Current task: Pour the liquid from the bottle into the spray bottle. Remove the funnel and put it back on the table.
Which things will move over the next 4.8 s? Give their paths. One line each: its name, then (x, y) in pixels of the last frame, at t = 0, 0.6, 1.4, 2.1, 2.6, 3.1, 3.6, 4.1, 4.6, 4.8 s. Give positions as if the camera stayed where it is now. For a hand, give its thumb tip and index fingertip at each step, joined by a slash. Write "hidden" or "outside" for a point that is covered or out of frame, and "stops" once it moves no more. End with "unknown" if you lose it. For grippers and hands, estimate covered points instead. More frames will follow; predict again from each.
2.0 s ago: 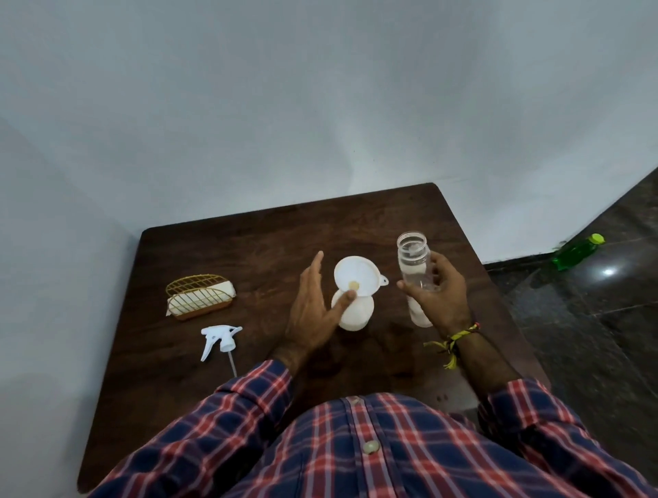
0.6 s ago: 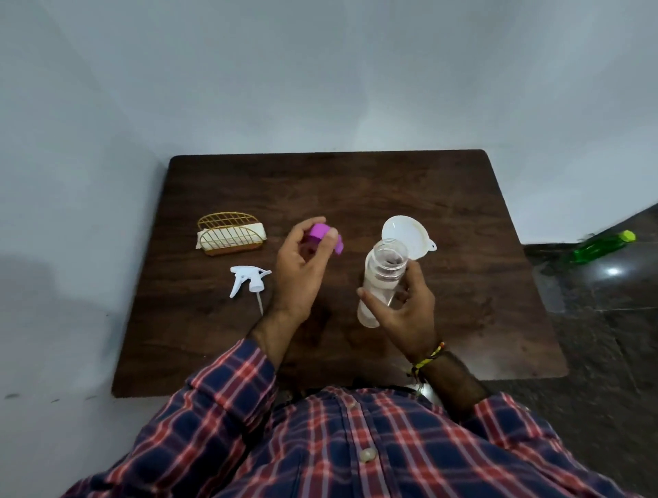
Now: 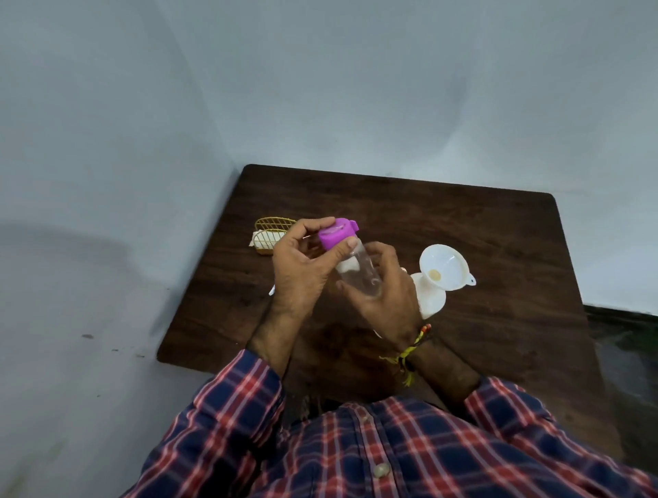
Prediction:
clear plastic bottle: (360, 275) (359, 268) (356, 267) (357, 277) (342, 281) (325, 207) (303, 177) stops
purple bottle cap: (337, 233) (320, 213) (325, 202) (318, 214) (324, 231) (320, 174) (298, 146) stops
left hand: (353, 243)/(332, 223) (331, 224)/(319, 207) (326, 210)/(317, 186) (349, 213)/(325, 196) (307, 216)/(301, 214) (264, 303)/(243, 267) (261, 308)/(244, 268) (261, 308)/(242, 266) (293, 298)/(291, 279) (337, 313)/(337, 293)
right hand: (337, 281)/(363, 246) (334, 266)/(352, 237) (330, 253)/(349, 228) (328, 264)/(342, 242) (326, 274)/(336, 251) (312, 206)/(329, 190) (290, 176)/(310, 164) (312, 219)/(329, 209) (352, 266)/(356, 275) (398, 265)/(404, 258)

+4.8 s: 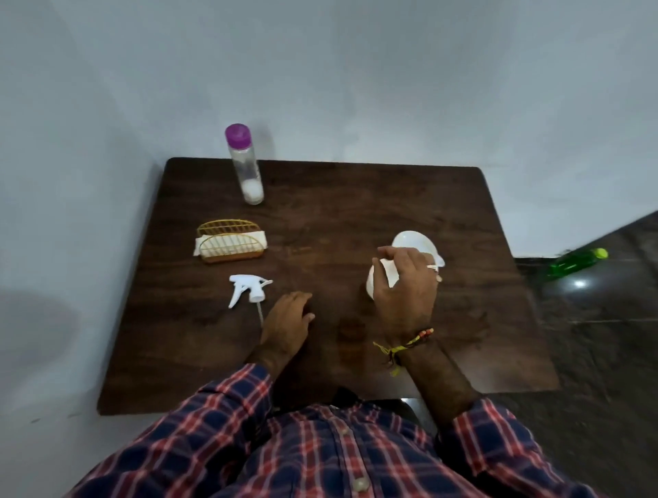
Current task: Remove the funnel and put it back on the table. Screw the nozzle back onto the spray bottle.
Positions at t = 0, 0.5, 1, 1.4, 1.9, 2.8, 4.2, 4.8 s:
white funnel: (416, 246) (414, 247) (433, 241) (431, 238) (385, 199) (316, 182) stops
left hand: (312, 313)/(307, 292) (359, 313)/(346, 277) (403, 283)/(386, 260) (399, 282)/(385, 263) (334, 301)/(313, 250) (323, 305)/(310, 252) (261, 340)/(249, 328) (234, 351)/(226, 340)
right hand: (377, 259)/(382, 251) (420, 270)/(423, 266) (443, 260)/(434, 261) (444, 254)/(438, 257) (398, 203)/(399, 195) (331, 176)/(334, 181) (298, 308)/(299, 306) (248, 287)/(260, 280)

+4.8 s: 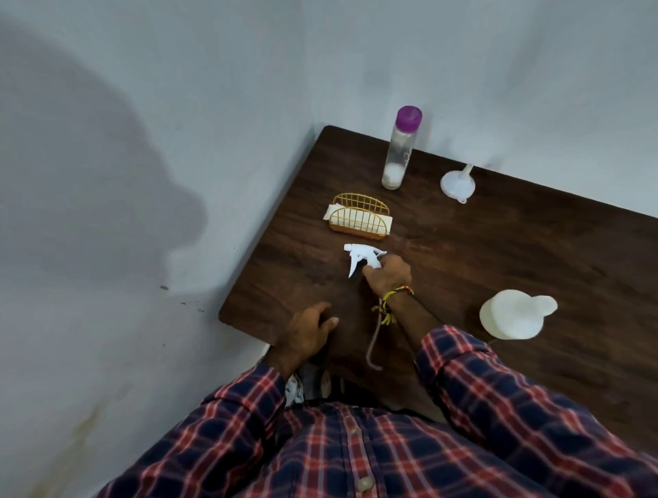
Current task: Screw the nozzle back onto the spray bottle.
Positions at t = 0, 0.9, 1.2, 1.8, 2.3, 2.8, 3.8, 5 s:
white spray nozzle with tube: (364, 256) outside outside (593, 283) (556, 303) (566, 307) (542, 303) (537, 308)
white spray bottle: (513, 314) (513, 314) (513, 314) (514, 320) (508, 324) (509, 322) (504, 323) (503, 328)
left hand: (335, 317)/(328, 304) (560, 292)/(567, 286) (558, 298)/(561, 291) (553, 321)/(546, 299) (550, 322)/(541, 306) (546, 319)/(538, 300) (539, 317)/(540, 305) (537, 317)/(532, 310)
right hand: (364, 264)/(374, 262) outside outside (587, 291)/(592, 276) (549, 307)/(553, 294) (566, 307)/(551, 296) (532, 311)/(544, 298) (544, 314)/(545, 305)

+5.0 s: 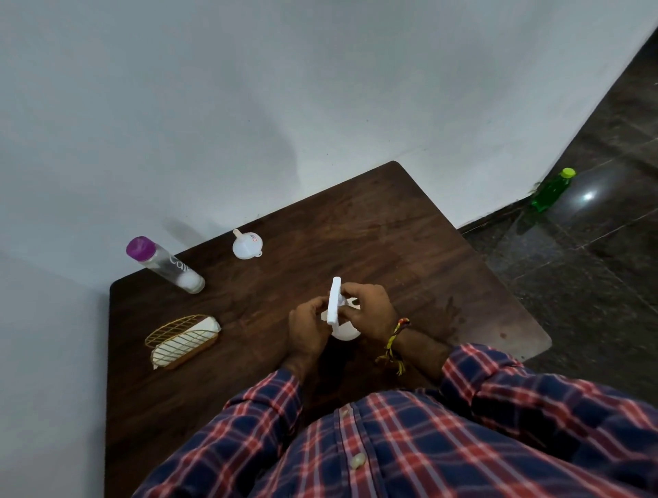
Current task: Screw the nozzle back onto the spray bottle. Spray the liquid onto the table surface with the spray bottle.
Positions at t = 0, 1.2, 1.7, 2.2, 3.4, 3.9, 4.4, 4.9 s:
white spray nozzle with tube: (335, 301) (329, 320) (297, 321) (270, 302) (334, 321) (322, 295) (362, 272) (369, 305)
white spray bottle: (344, 325) (344, 349) (343, 365) (332, 351) (407, 370) (395, 338) (419, 336) (443, 354)
left hand: (339, 308)/(337, 304) (332, 338)/(327, 321) (278, 393)/(248, 364) (270, 416)/(239, 369) (276, 391)/(270, 372) (278, 375)/(274, 367) (300, 355)/(285, 330) (319, 363)/(303, 330)
right hand: (339, 304)/(335, 297) (312, 333)/(319, 306) (292, 326)/(293, 324) (262, 306)/(278, 296) (324, 333)/(335, 317) (311, 314)/(332, 290) (352, 280)/(376, 269) (358, 316)/(375, 303)

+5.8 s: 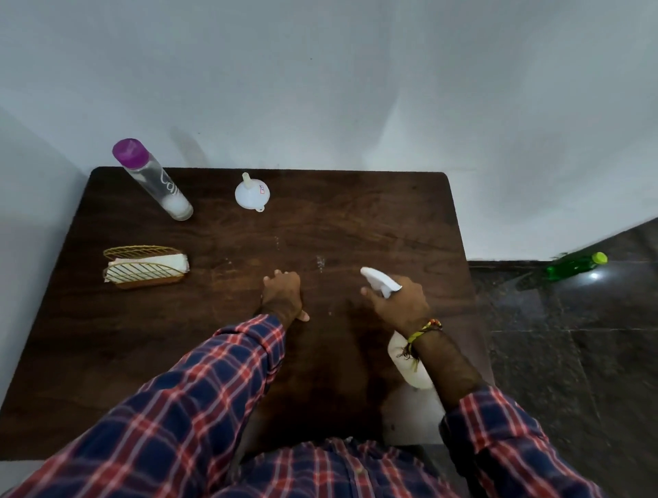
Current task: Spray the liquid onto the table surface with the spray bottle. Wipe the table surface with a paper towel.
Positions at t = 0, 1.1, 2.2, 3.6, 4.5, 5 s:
white spray nozzle with tube: (380, 281) (374, 143) (366, 137) stops
white spray bottle: (410, 360) (363, 180) stops
left hand: (306, 319)/(290, 282) (303, 317)/(281, 273) (308, 317)/(285, 280) (201, 381)/(182, 349) (189, 399)/(181, 345) (190, 404)/(162, 328)
right hand: (358, 288)/(374, 285) (366, 161)/(375, 147) (374, 264)/(379, 252) (297, 348)/(306, 343) (293, 327)/(295, 347) (263, 316)/(267, 323)

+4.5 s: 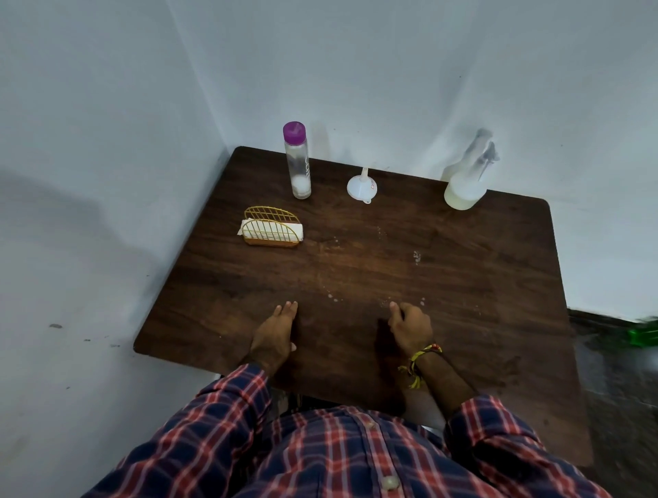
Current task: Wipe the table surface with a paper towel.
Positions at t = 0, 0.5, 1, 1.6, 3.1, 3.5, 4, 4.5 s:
white paper towel: (271, 230) (271, 230) (271, 230) (271, 230) (271, 230) (273, 223) (290, 201) (341, 219)
left hand: (291, 344)/(291, 298) (292, 348)/(277, 280) (281, 323)/(282, 278) (272, 332)/(281, 279) (272, 331)/(279, 278) (272, 332)/(280, 278) (272, 332)/(280, 278) (305, 280)/(300, 256)
right hand: (393, 303)/(391, 322) (369, 287)/(371, 294) (357, 282)/(352, 277) (303, 229)/(304, 227) (297, 226)/(299, 227) (294, 211)/(294, 208) (299, 191)/(301, 186) (358, 206)/(358, 203)

